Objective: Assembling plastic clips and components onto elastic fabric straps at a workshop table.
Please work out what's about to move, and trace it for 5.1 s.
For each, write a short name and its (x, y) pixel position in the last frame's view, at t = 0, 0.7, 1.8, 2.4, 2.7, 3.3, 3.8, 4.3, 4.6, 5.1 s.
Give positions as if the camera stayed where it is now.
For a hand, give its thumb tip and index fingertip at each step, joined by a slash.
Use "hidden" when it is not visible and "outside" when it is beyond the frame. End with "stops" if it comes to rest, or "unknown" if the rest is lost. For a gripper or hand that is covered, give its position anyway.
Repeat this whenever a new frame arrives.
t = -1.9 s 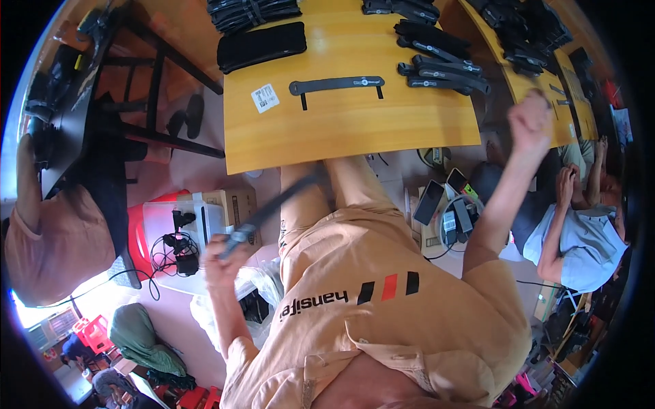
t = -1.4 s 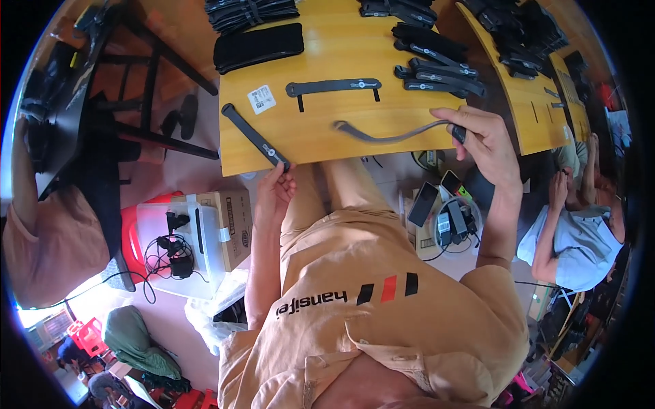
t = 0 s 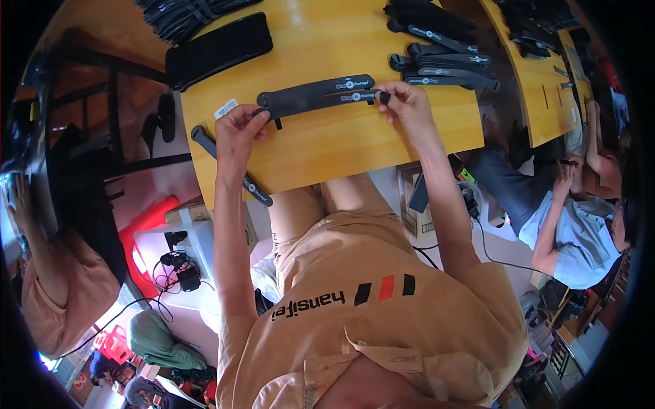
left hand: (266, 113)/(266, 111) (269, 105)/(264, 105) (266, 104)/(262, 105) (266, 104)/(261, 105) (266, 104)/(262, 105) (263, 102)/(255, 105) (255, 98)/(250, 97) (358, 121)/(342, 83) (336, 123)/(310, 86) (208, 189)/(214, 180)
right hand: (381, 94)/(375, 91) (379, 90)/(374, 84) (378, 88)/(376, 81) (377, 88)/(377, 82) (376, 88)/(377, 82) (376, 82)/(375, 77) (382, 85)/(378, 80) (368, 105)/(362, 79) (365, 107)/(360, 79) (290, 195)/(272, 171)

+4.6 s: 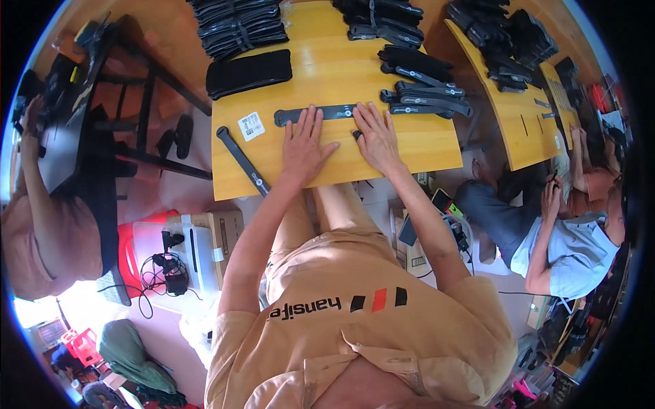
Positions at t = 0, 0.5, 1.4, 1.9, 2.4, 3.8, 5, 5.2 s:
bundle of gray straps: (244, 163) (244, 163) (261, 162) (261, 155) (263, 158) (284, 178) (278, 187) (286, 189)
left hand: (336, 143)/(318, 111) (221, 178)/(227, 175) (295, 186)/(301, 186) (308, 187)/(306, 186) (316, 187)/(310, 182) (311, 213)/(310, 230) (311, 220)/(298, 249) (317, 234)/(315, 251)
right hand: (360, 133)/(358, 109) (291, 195)/(280, 169) (330, 200)/(316, 191) (327, 206)/(322, 195) (327, 201)/(324, 188) (333, 223)/(333, 214) (334, 225)/(346, 220) (332, 245)/(327, 239)

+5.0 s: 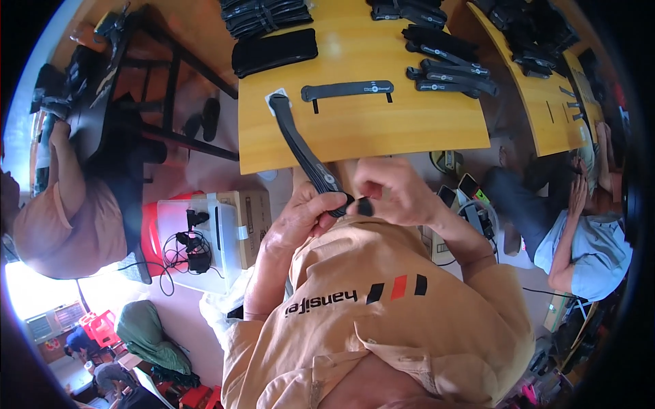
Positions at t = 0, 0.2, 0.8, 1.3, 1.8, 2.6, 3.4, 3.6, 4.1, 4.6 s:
bundle of gray straps: (304, 155) (311, 158) (326, 215) (265, 143) (270, 122) stops
gray strap with logo: hidden hidden (445, 142) (447, 131) (405, 113) (355, 121) (350, 101) stops
left hand: (337, 190)/(322, 220) (342, 206)/(340, 223) (287, 253)/(270, 272) (280, 170)/(281, 195) (271, 166)/(283, 176) (314, 128)/(314, 131) (309, 103)/(305, 104) stops
right hand: (360, 195)/(372, 191) (357, 217)/(352, 211) (510, 111)/(503, 116) (501, 148)/(500, 161) (467, 135)/(448, 120) (407, 116)/(405, 113) (402, 104)/(394, 95) (401, 104)/(394, 94) (399, 100)/(398, 93) (400, 99)/(400, 94)

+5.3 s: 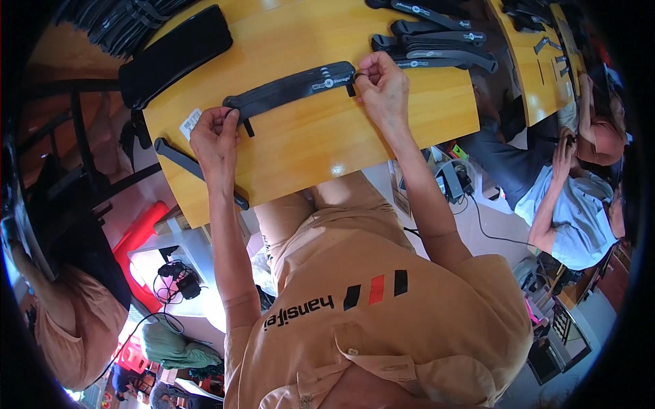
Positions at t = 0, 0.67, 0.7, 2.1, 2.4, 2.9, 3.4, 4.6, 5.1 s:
gray strap with logo: hidden hidden hidden hidden (267, 179) (320, 105) (303, 90) (277, 88) (277, 87)
right hand: (359, 76)/(360, 68) (354, 79)/(352, 72) (353, 79)/(351, 73) (346, 98)/(342, 90) (284, 214)/(277, 206) (322, 171)/(308, 166) (360, 89)/(353, 70) (354, 77)/(355, 69) (358, 68)/(351, 62)

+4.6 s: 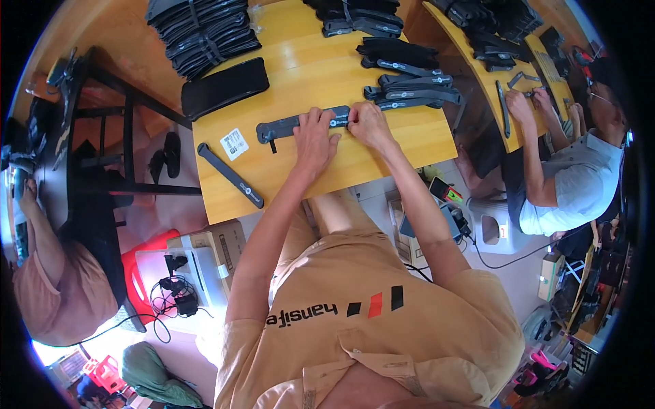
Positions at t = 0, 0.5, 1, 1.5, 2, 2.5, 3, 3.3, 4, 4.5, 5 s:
bundle of gray straps: (230, 175) (230, 175) (230, 175) (230, 175) (230, 175) (230, 175) (230, 175) (230, 175) (230, 175) (230, 175) (272, 159)
gray strap with logo: (297, 126) (297, 125) (296, 128) (294, 127) (292, 122) (88, 194) hidden hidden hidden hidden hidden
gray strap with logo: hidden hidden hidden hidden hidden hidden hidden hidden (228, 162) (278, 148) (295, 163)
left hand: (336, 137)/(333, 117) (348, 133)/(339, 113) (347, 133)/(338, 113) (328, 112)/(329, 111) (277, 110)/(273, 116) (76, 189)/(87, 185) (240, 142)/(241, 134) (274, 148)/(272, 132) (225, 131)/(226, 125) (252, 154)/(247, 130) (267, 173)/(259, 158)
right hand: (354, 121)/(354, 115) (356, 115)/(351, 110) (344, 119)/(338, 116) (348, 109)/(336, 90) (341, 118)/(329, 93) (345, 115)/(333, 92) (310, 154)/(296, 127) (311, 153)/(304, 123) (356, 137)/(348, 119) (269, 152)/(266, 146) (299, 156)/(289, 159)

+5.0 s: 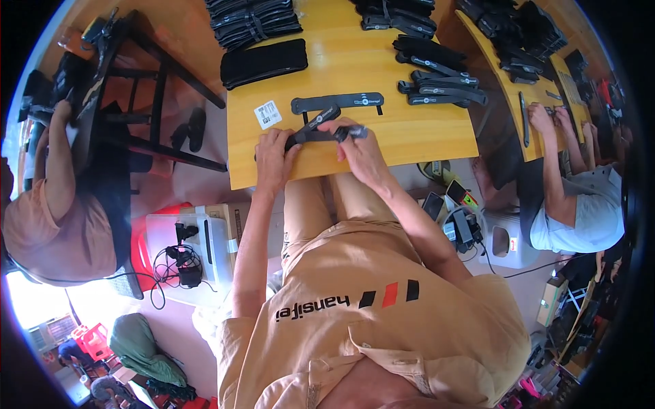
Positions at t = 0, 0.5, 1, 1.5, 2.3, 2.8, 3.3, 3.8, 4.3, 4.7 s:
bundle of gray straps: (304, 133) (280, 149) (284, 138) (291, 150) (286, 147) stops
gray strap with logo: (330, 135) (319, 168) (369, 177) (376, 152) (356, 144) (345, 122) (342, 113) stops
left hand: (297, 147)/(291, 131) (282, 141)/(298, 157) (275, 148)/(272, 156) (283, 153)/(295, 147) (320, 157)/(326, 164) (298, 121)/(301, 122) (297, 115)/(294, 115) stops
right hand: (335, 128)/(324, 131) (325, 179)/(309, 162) (384, 173)/(368, 168) (401, 141)/(390, 139) (404, 127)/(394, 126) (398, 120)/(391, 114) (391, 111)/(383, 104) stops

